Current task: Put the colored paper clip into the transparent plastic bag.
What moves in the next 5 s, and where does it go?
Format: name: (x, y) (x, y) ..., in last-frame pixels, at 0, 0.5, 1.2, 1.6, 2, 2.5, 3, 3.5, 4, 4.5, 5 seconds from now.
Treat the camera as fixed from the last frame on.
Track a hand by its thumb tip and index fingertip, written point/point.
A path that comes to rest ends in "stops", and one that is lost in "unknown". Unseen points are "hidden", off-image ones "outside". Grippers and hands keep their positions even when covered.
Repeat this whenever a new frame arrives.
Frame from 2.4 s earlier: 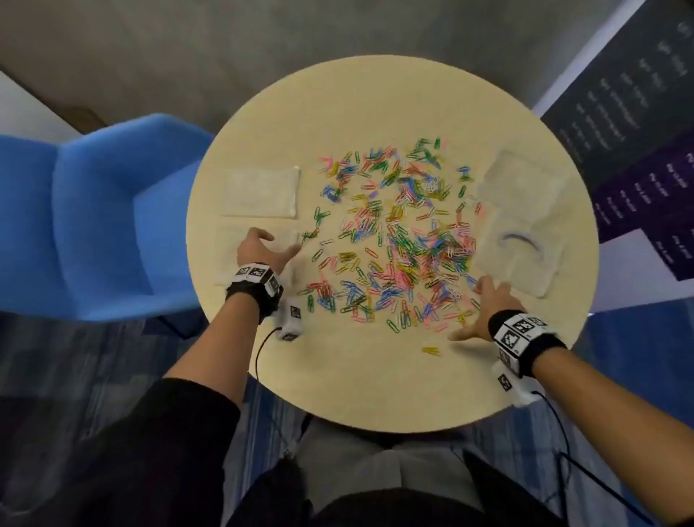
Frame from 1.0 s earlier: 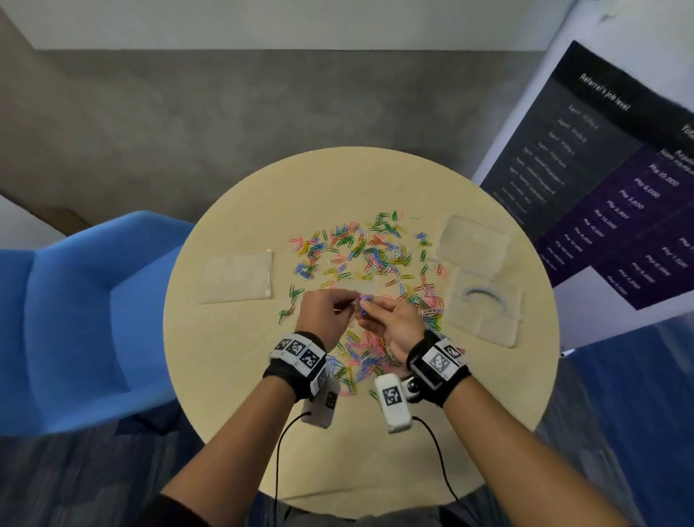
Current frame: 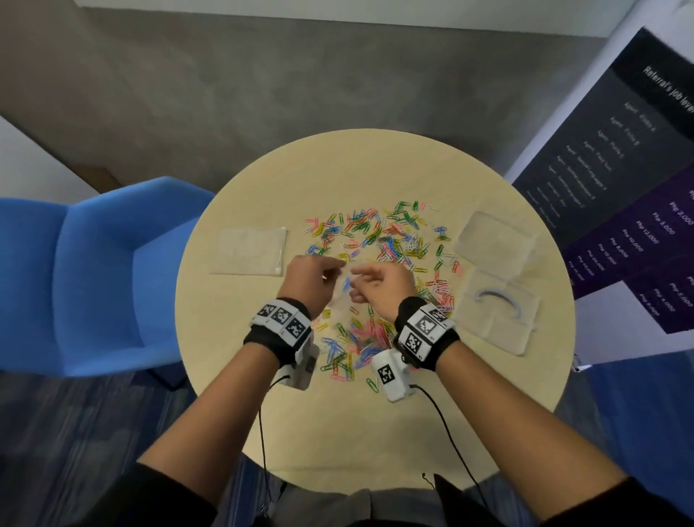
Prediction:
transparent plastic bag: (338, 291) (243, 296) (299, 325) (324, 327) (312, 327) (260, 292) (288, 305) (319, 313) (325, 323) (317, 321) (285, 313)
pinch of colored paper clips: hidden hidden (368, 315) (335, 307) hidden hidden hidden hidden hidden hidden hidden
pinch of colored paper clips: hidden hidden hidden hidden hidden hidden hidden (382, 316) (338, 307) hidden hidden
left hand: (335, 269)/(344, 262) (239, 280)/(247, 271) (295, 316)/(301, 307) (324, 313)/(329, 300) (302, 311)/(314, 301) (250, 287)/(257, 277) (280, 300)/(288, 289) (317, 307)/(323, 298) (324, 307)/(332, 295) (312, 305)/(323, 293) (276, 306)/(283, 293)
right hand: (364, 283)/(356, 275) (299, 384)/(282, 354) (368, 319)/(369, 311) (338, 307)/(335, 302) (318, 323)/(317, 309) (305, 391)/(291, 364) (383, 372)/(368, 360) (378, 315)/(379, 308) (339, 306)/(333, 302) (329, 303)/(328, 295) (362, 390)/(357, 358)

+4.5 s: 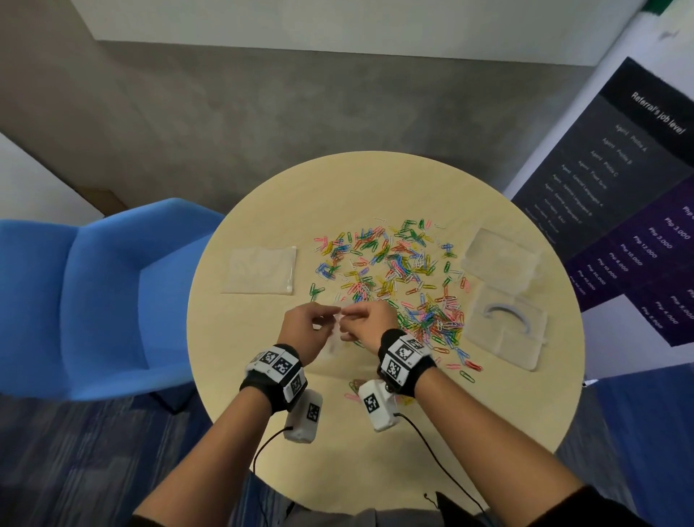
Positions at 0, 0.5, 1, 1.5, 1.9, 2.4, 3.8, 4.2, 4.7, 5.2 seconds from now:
transparent plastic bag: (333, 339) (300, 332) (312, 339) (349, 346) (357, 345) (356, 334) (357, 355) (359, 362) (347, 350) (336, 353)
pinch of colored paper clips: hidden hidden (401, 366) (362, 318) (364, 328) hidden hidden hidden hidden hidden
left hand: (327, 323)/(338, 311) (292, 324)/(298, 311) (308, 334)/(315, 321) (347, 331)/(354, 318) (354, 332)/(363, 319) (350, 323)/(358, 312) (357, 332)/(362, 328) (358, 342)/(363, 335) (344, 335)/(345, 335) (335, 341)/(335, 337)
right hand: (344, 321)/(343, 313) (378, 409)/(370, 376) (405, 364)/(400, 360) (370, 326)/(368, 318) (366, 330)/(361, 318) (436, 352)/(447, 340) (365, 342)/(363, 339) (363, 347)/(361, 348) (418, 395)/(453, 347) (402, 370)/(406, 353)

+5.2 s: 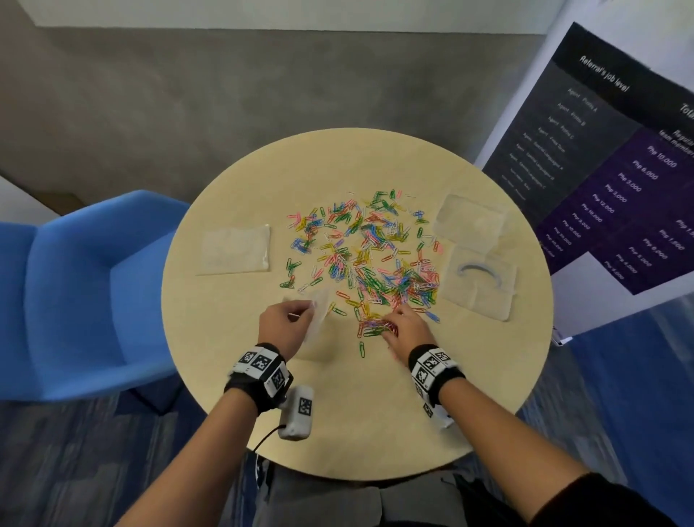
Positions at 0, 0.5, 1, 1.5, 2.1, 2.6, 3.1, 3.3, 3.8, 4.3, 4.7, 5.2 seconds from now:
transparent plastic bag: (314, 318) (331, 315) (333, 327) (328, 312) (316, 314) (328, 311) (342, 312) (345, 310) (337, 306) (333, 298) (343, 296) (341, 305)
left hand: (312, 305)/(313, 304) (333, 306)/(335, 304) (321, 313)/(326, 306) (316, 305)/(320, 299) (305, 308)/(310, 302) (322, 298)/(327, 296) (340, 295)/(347, 287) (342, 290)/(351, 283) (330, 291)/(336, 285) (326, 286)/(331, 280) (338, 286)/(343, 279) (339, 287)/(345, 279)
right hand: (382, 331)/(385, 316) (403, 292)/(400, 287) (345, 305)/(340, 302) (353, 299)/(356, 290) (361, 334)/(368, 307) (384, 292)/(382, 294) (355, 287)/(349, 288) (357, 293)/(349, 291) (392, 279)/(403, 253) (410, 272)/(407, 271) (361, 268)/(358, 262) (348, 288)/(344, 283)

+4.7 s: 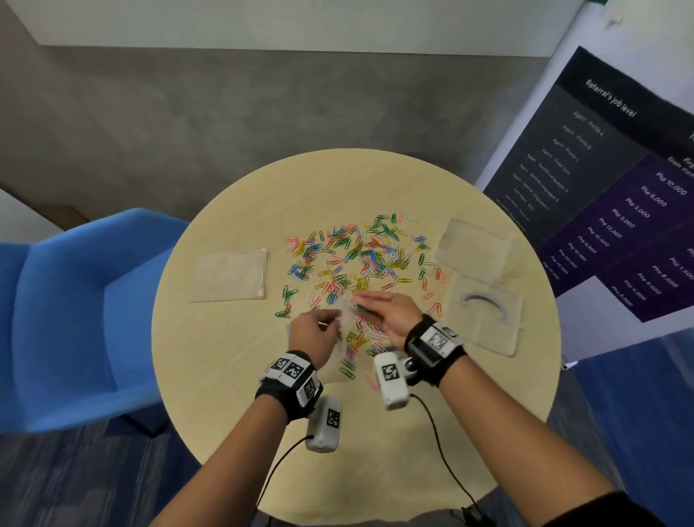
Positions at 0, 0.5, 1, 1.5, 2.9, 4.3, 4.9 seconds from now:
transparent plastic bag: (340, 331) (338, 341) (325, 332) (311, 332) (332, 333) (335, 342) (327, 349)
left hand: (334, 321)/(340, 312) (336, 322)/(343, 313) (317, 319)/(323, 310) (311, 308)/(313, 308) (328, 319)/(331, 317) (328, 323)/(334, 319) (326, 320)/(332, 314)
right hand: (359, 303)/(356, 296) (345, 322)/(342, 315) (376, 332)/(399, 297) (392, 321)/(391, 315) (389, 367)/(414, 323) (348, 328)/(333, 315) (338, 326)/(332, 324)

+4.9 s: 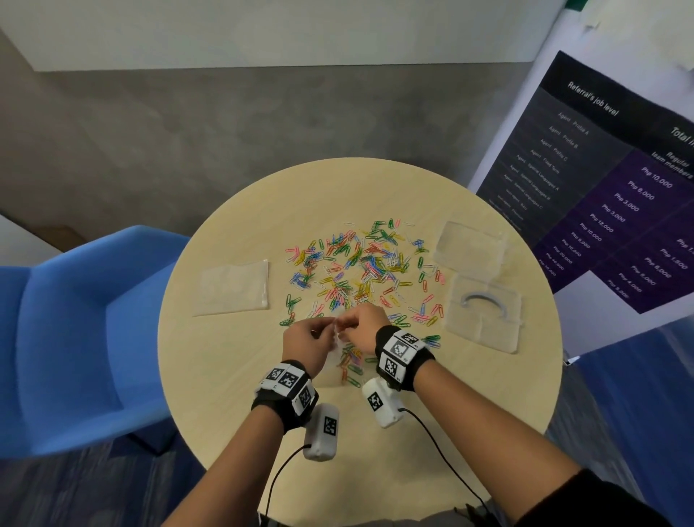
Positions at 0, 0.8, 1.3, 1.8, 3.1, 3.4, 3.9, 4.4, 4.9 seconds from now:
transparent plastic bag: (333, 354) (315, 347) (318, 350) (326, 350) (260, 364) (251, 366) (291, 356) (308, 351) (321, 357)
pinch of colored paper clips: hidden hidden hidden hidden hidden hidden hidden (373, 329) (331, 339)
left hand: (331, 326)/(336, 320) (306, 336)/(311, 330) (311, 339)/(316, 335) (322, 337)/(329, 335) (241, 353)/(248, 345) (235, 352)/(242, 343) (283, 345)/(290, 339) (306, 338)/(309, 336) (316, 336)/(319, 333)
right hand: (343, 331)/(337, 330) (382, 392)/(401, 339) (368, 352)/(365, 349) (390, 320)/(388, 313) (292, 339)/(282, 318) (301, 370)/(292, 335) (361, 363)/(346, 355) (372, 332)/(376, 325) (335, 341)/(329, 333)

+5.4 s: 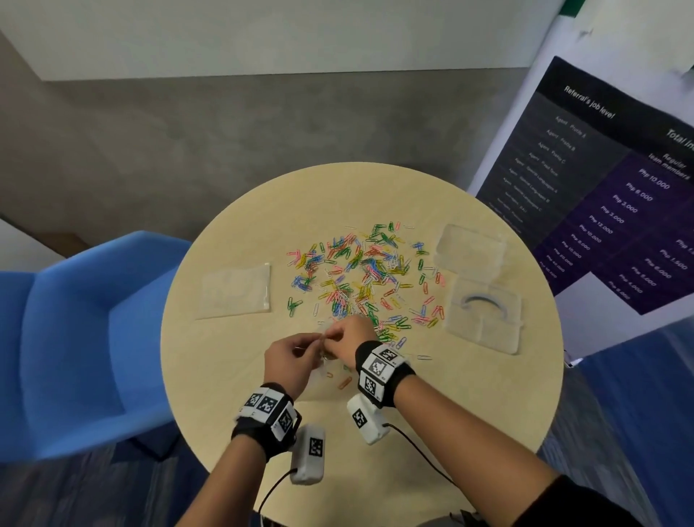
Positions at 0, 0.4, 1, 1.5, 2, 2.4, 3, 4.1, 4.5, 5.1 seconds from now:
transparent plastic bag: (324, 364) (287, 359) (280, 361) (312, 352) (328, 355) (320, 356) (308, 355) (340, 357) (339, 350) (301, 362)
left hand: (317, 343)/(323, 338) (276, 340)/(283, 335) (273, 344)/(278, 341) (310, 337)/(314, 337) (322, 335)/(324, 336) (316, 330)/(323, 333) (299, 331)/(310, 329) (334, 339)/(340, 330) (325, 338)/(330, 328) (285, 345)/(290, 334)
right hand: (324, 341)/(323, 338) (328, 346)/(321, 338) (372, 377)/(355, 355) (377, 337)/(376, 328) (337, 339)/(333, 331) (334, 343)/(328, 333) (375, 349)/(367, 338) (352, 334)/(340, 325) (358, 336)/(348, 324) (357, 371)/(371, 328)

